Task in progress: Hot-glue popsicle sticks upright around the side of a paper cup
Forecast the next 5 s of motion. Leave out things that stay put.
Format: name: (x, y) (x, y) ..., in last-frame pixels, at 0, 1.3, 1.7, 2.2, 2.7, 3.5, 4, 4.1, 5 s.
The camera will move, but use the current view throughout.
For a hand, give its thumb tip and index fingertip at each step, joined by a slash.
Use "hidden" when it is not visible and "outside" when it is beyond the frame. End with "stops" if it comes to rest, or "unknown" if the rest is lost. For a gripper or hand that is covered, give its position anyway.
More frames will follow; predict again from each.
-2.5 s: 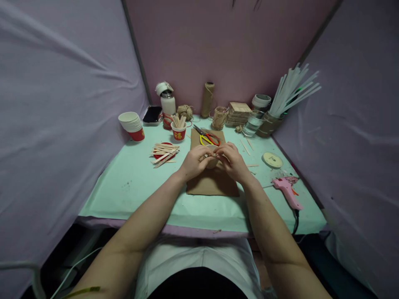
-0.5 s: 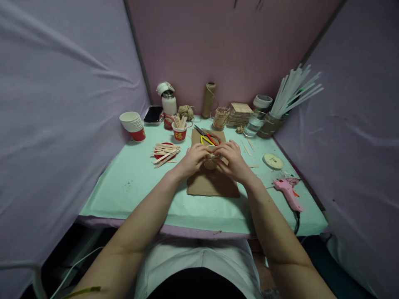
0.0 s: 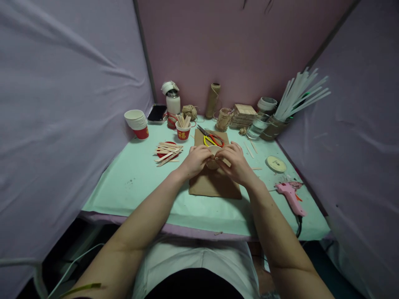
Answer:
right hand: (218, 159)/(216, 161) (217, 160)/(215, 162) (218, 159)/(217, 161) (220, 158)/(218, 159) (218, 157)/(218, 156) (218, 159)/(220, 160) (220, 159)/(219, 159) (220, 159)/(219, 159) (216, 167)/(219, 147)

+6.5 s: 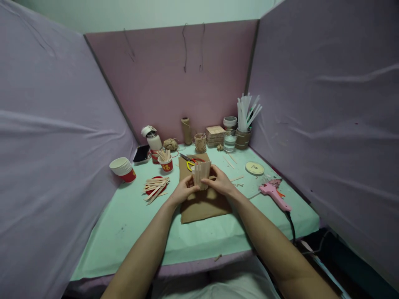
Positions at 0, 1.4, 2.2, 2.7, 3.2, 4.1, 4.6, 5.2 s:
paper cup covered with popsicle sticks: (201, 174) (192, 174) (197, 173) (194, 171) (191, 172) (197, 173) (196, 176) (196, 179)
left hand: (202, 188)/(201, 176) (201, 185)/(193, 170) (201, 183)/(199, 173) (193, 178)/(196, 173) (182, 176)/(196, 176) (201, 184)/(200, 175) (204, 187)/(196, 170) (203, 188)/(198, 175)
right hand: (201, 180)/(203, 167) (197, 184)/(198, 170) (200, 177)/(199, 169) (204, 172)/(200, 170) (202, 176)/(198, 169) (204, 173)/(205, 175) (202, 179)/(202, 180) (206, 174)/(206, 172)

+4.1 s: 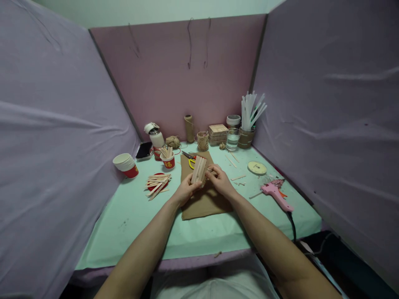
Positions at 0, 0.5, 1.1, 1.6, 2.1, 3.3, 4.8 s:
thin wooden popsicle stick: (231, 161) (231, 161) (231, 161) (231, 161) (231, 161) (228, 159) (206, 174)
left hand: (202, 182)/(201, 173) (206, 185)/(198, 168) (204, 186)/(200, 173) (204, 185)/(199, 171) (206, 188)/(198, 169) (200, 183)/(189, 166) (200, 185)/(201, 177)
right hand: (205, 171)/(206, 173) (203, 177)/(203, 178) (208, 172)/(208, 170) (206, 173)/(206, 170) (198, 184)/(200, 168) (231, 162)/(235, 161) (202, 188)/(202, 174)

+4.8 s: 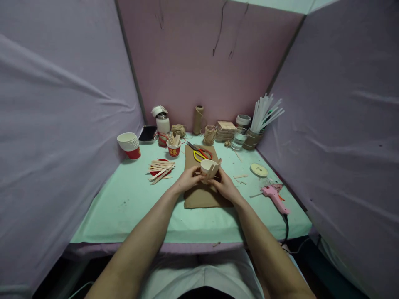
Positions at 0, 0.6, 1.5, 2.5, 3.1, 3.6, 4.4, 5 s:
thin wooden popsicle stick: (217, 167) (210, 162) (195, 171) (194, 170) (190, 169) (190, 169) (185, 166) hidden
left hand: (206, 177)/(207, 169) (206, 171)/(205, 172) (200, 172)/(201, 176) (203, 174)/(195, 178) (203, 175)/(201, 176) (203, 179)/(203, 174) (200, 170)/(197, 171) (203, 179)/(205, 175)
right hand: (208, 180)/(209, 167) (208, 173)/(211, 162) (205, 182)/(206, 167) (205, 183)/(207, 168) (204, 183)/(207, 168) (204, 182)/(208, 169) (203, 184)/(206, 170) (248, 186)/(254, 177)

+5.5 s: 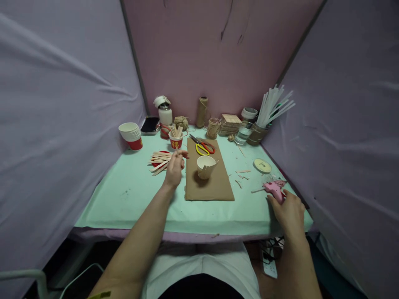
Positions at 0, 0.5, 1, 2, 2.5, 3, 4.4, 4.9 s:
paper cup covered with popsicle sticks: (205, 167) (205, 167) (206, 167) (198, 157) (201, 163) stops
pink hot glue gun: (276, 192) (275, 190) (258, 181) (255, 190) stops
thin wooden popsicle stick: hidden (177, 155) (187, 160) (196, 162) (202, 167) stops
right hand: (269, 194)/(280, 189) (272, 189)/(278, 189) (257, 184)/(256, 181) (210, 167)/(211, 168) (214, 170)/(215, 173) (216, 173)/(216, 178) stops

